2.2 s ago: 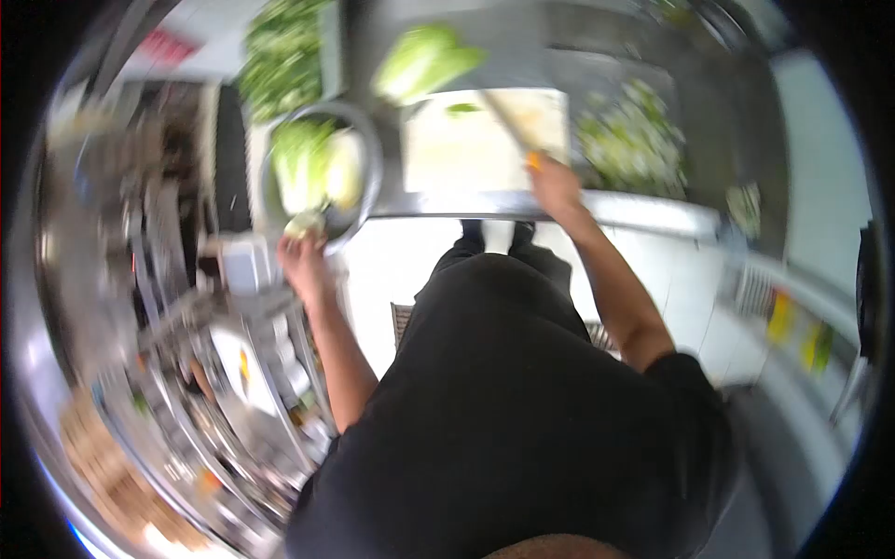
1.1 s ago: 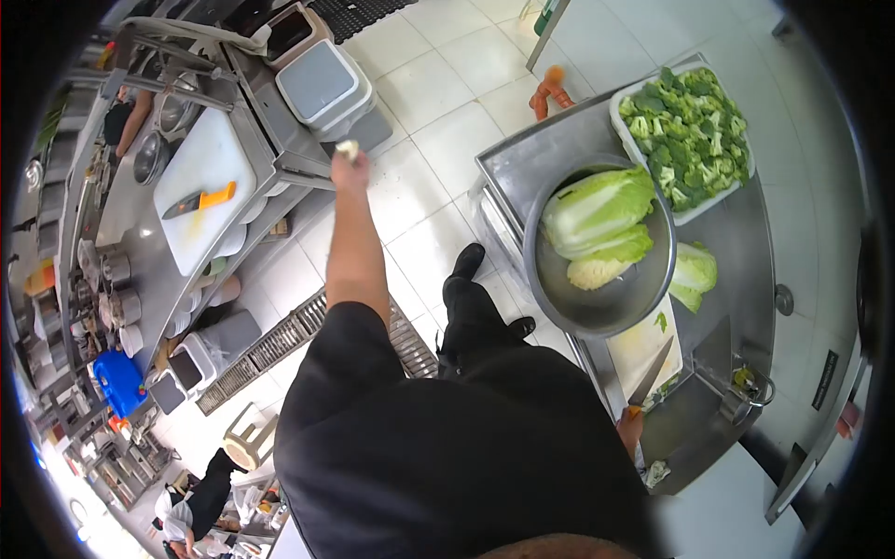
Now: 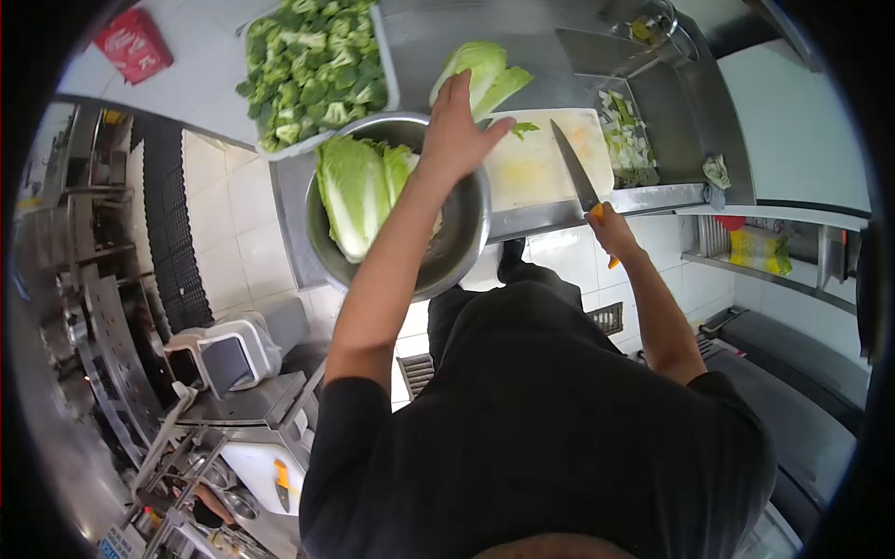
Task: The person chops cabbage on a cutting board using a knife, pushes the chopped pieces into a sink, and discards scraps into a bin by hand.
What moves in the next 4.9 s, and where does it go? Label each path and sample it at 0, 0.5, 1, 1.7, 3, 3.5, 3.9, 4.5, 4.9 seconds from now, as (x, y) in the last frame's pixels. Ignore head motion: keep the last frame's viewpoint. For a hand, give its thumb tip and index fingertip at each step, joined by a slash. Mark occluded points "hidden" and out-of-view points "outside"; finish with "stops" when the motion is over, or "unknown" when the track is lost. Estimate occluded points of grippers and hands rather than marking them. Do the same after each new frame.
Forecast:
orange-handled knife: (579, 179) (591, 170) (615, 159) (632, 181) (647, 163) (622, 159) (604, 175) (602, 218) (599, 196)
napa cabbage head: (481, 75) (480, 69) (570, 147) (576, 151) (536, 162) stops
green cabbage leaf scraps: hidden hidden hidden hidden (594, 150) (608, 151) (249, 351) (233, 364) (239, 359)
left hand: (508, 122)/(461, 71) (486, 93)/(452, 47) (564, 176)/(567, 121) (589, 174)/(590, 132) (596, 157)/(590, 135) (610, 158)/(600, 142) (248, 345)/(247, 340) (233, 363)/(235, 362) (234, 357)/(231, 363)
right hand: (587, 216)/(600, 216) (610, 209)/(611, 205) (629, 196)/(631, 195) (648, 214)/(647, 206) (657, 191)/(661, 192) (638, 191)/(642, 190) (620, 207)/(627, 209) (610, 201)/(622, 200) (595, 215)/(609, 212)

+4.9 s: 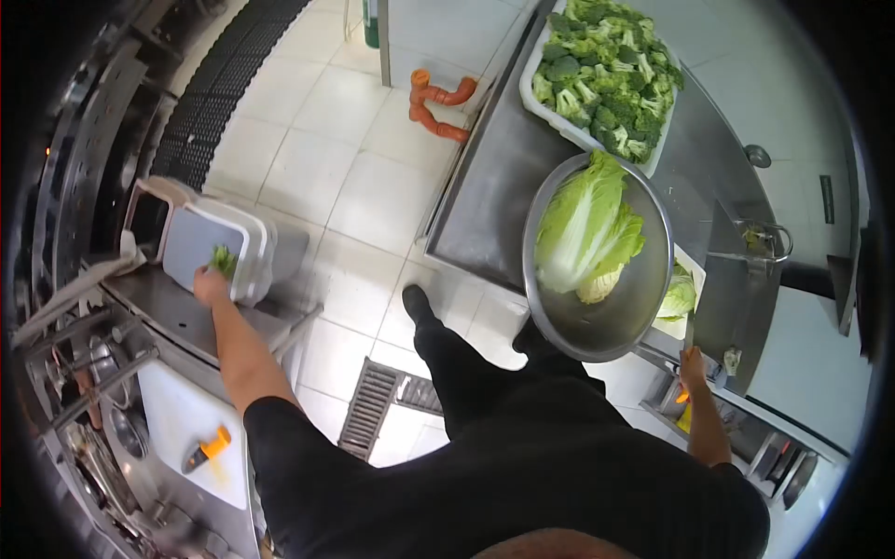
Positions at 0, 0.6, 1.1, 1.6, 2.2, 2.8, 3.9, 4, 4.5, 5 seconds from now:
orange-handled knife: (688, 342) (689, 321) (687, 319) (691, 320) (724, 329) (703, 321) (717, 323) (713, 324) (704, 323) (688, 298)
napa cabbage head: (678, 292) (678, 292) (678, 292) (687, 293) (702, 305) (698, 303) (699, 306) (695, 304) stops
left hand: (219, 256)/(209, 260) (245, 269)/(236, 263) (724, 343)/(738, 318) (680, 310)/(707, 280) (707, 314)/(713, 294) (707, 303)/(710, 296) (709, 297)/(710, 291) (705, 296)/(706, 289) stops
right hand: (679, 354)/(685, 357) (682, 347)/(685, 355) (680, 348)/(678, 350) (685, 348)/(680, 347) (714, 362)/(712, 363) (696, 355)/(694, 354) (707, 354)/(706, 354) (703, 360)/(703, 360) (697, 360)/(697, 358) (681, 326)/(681, 327)

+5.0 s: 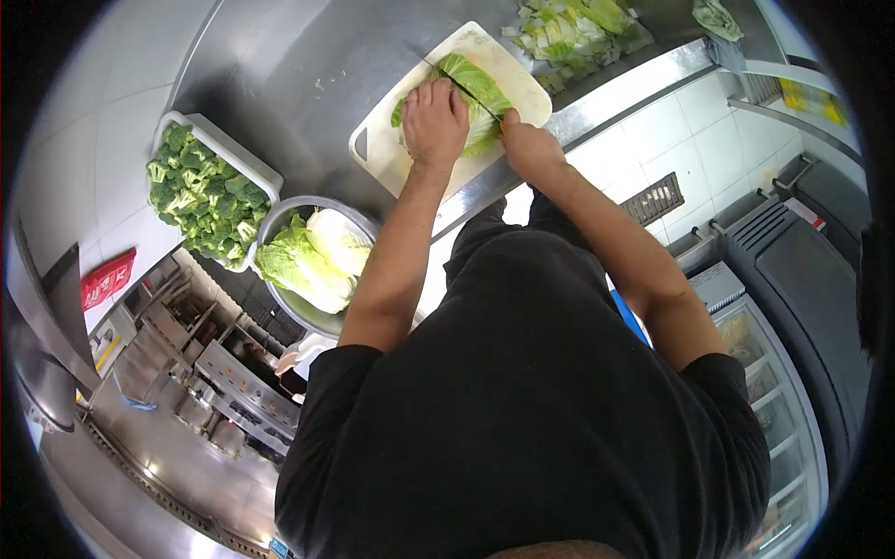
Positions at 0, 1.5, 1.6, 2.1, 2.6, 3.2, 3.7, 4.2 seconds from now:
orange-handled knife: (471, 96) (482, 137) (485, 141) (459, 116) (456, 107) (464, 116) (533, 54) (519, 85)
napa cabbage head: (454, 109) (447, 123) (447, 123) (440, 123) (439, 126) (443, 122) (466, 99) (476, 79)
left hand: (455, 93)/(447, 83) (434, 105)/(429, 100) (435, 106)/(429, 101) (436, 104)/(433, 103) (467, 161)/(421, 98) (463, 153)/(424, 100) (481, 119)/(449, 65) (487, 102)/(449, 51)
right hand: (503, 132)/(512, 125) (526, 191)/(541, 180) (529, 200)/(542, 191) (493, 158)/(503, 152) (493, 146)/(498, 140) (509, 167)/(517, 159) (566, 100)/(580, 94) (556, 135)/(570, 123)

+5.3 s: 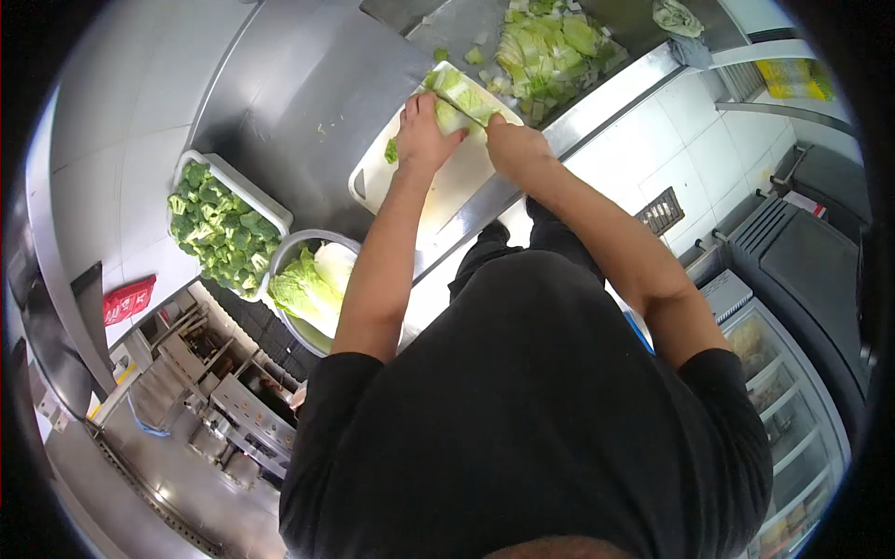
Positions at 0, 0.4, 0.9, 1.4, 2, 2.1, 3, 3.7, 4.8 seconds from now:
orange-handled knife: (466, 112) (471, 114) (482, 98) (483, 137) (478, 146) (469, 140) (444, 120) (475, 118) (494, 112)
napa cabbage head: (450, 113) (450, 112) (450, 112) (443, 124) (440, 125) (441, 125) (438, 127) (427, 139) (431, 132)
left hand: (463, 130)/(434, 95) (463, 133)/(435, 99) (468, 138)/(436, 103) (454, 147)/(422, 115) (458, 143)/(424, 115) (457, 144)/(424, 116) (460, 144)/(424, 119) (443, 151)/(413, 127) (440, 138)/(433, 127)
right hand: (499, 136)/(504, 132) (498, 146)/(507, 139) (502, 126)/(515, 117) (502, 166)/(518, 154) (516, 181)/(520, 173) (508, 173)/(509, 164) (473, 147)/(484, 138) (510, 159)/(528, 144) (527, 164)/(546, 150)

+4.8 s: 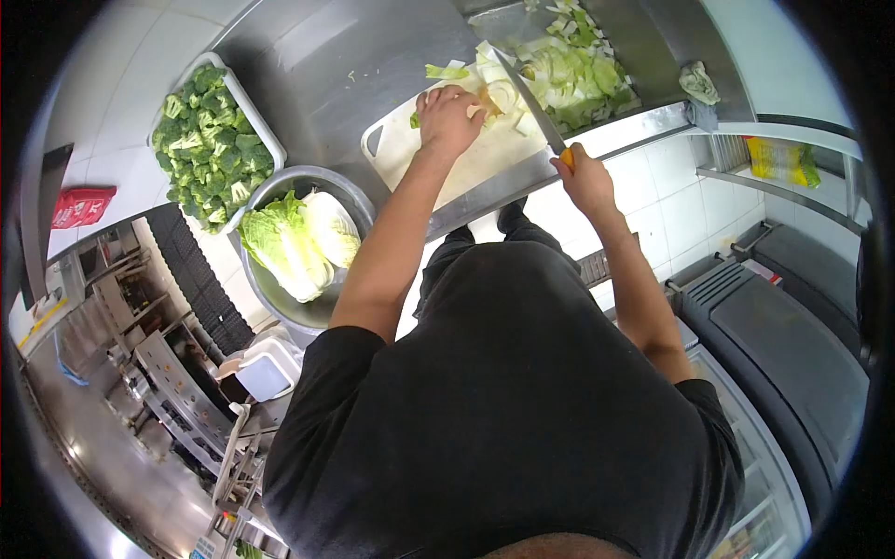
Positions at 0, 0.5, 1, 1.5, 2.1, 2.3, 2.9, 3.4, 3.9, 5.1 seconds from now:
orange-handled knife: (536, 109) (544, 144) (551, 144) (552, 141) (547, 142) (548, 140) (546, 138) (547, 138) (546, 142) (515, 97)
napa cabbage head: (473, 108) (494, 102) (495, 100) (494, 98) (494, 98) (494, 98) (488, 99) (486, 99) (484, 102) (454, 131)
left hand: (480, 115)/(475, 103) (502, 106)/(500, 93) (489, 104)/(491, 89) (486, 105)/(485, 89) (492, 103)/(486, 89) (493, 104)/(486, 90) (483, 96)/(478, 87) (484, 92)/(474, 90) (480, 97)/(472, 82) (466, 146)/(432, 101)
right hand: (552, 162)/(570, 156) (563, 197)/(579, 194) (569, 198)/(586, 197) (571, 194)/(587, 193) (566, 195)/(582, 193) (568, 194)/(584, 192) (566, 190)/(583, 188) (566, 190)/(582, 189) (566, 193)/(582, 193) (542, 136)/(555, 133)

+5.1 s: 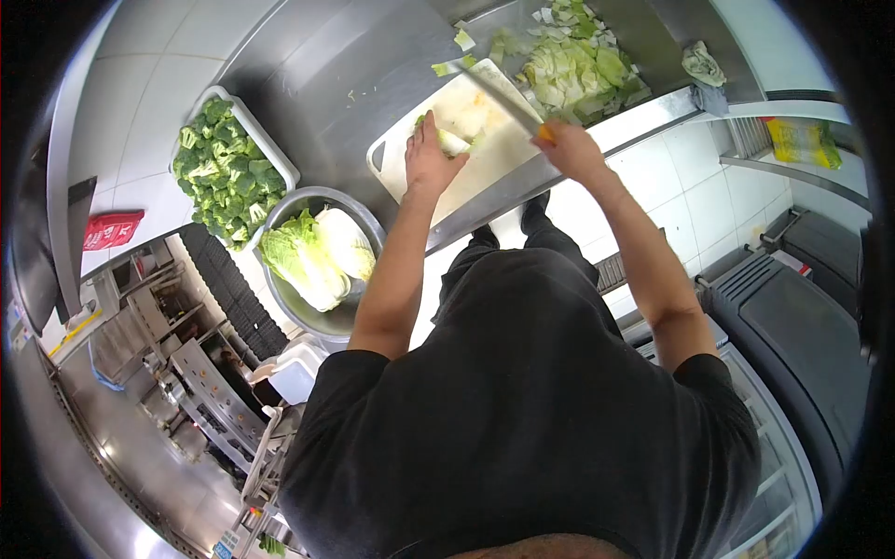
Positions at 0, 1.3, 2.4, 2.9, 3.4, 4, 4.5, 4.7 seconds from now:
orange-handled knife: (505, 102) (540, 121) (513, 113) (526, 101) (508, 120) (523, 132) (489, 111) (492, 110)
napa cabbage head: (450, 141) (486, 109) (488, 118) stops
left hand: (464, 155)/(426, 114) (505, 117)/(469, 97) (495, 125)/(479, 105) (492, 125)/(477, 105) (490, 124)/(484, 107) stops
right hand: (535, 138)/(550, 134) (555, 164)/(570, 163) (534, 163)/(545, 162) (542, 135)/(553, 133) (531, 166)/(542, 162) (549, 176)/(562, 170) (513, 153)/(523, 147) (516, 148)/(526, 142)

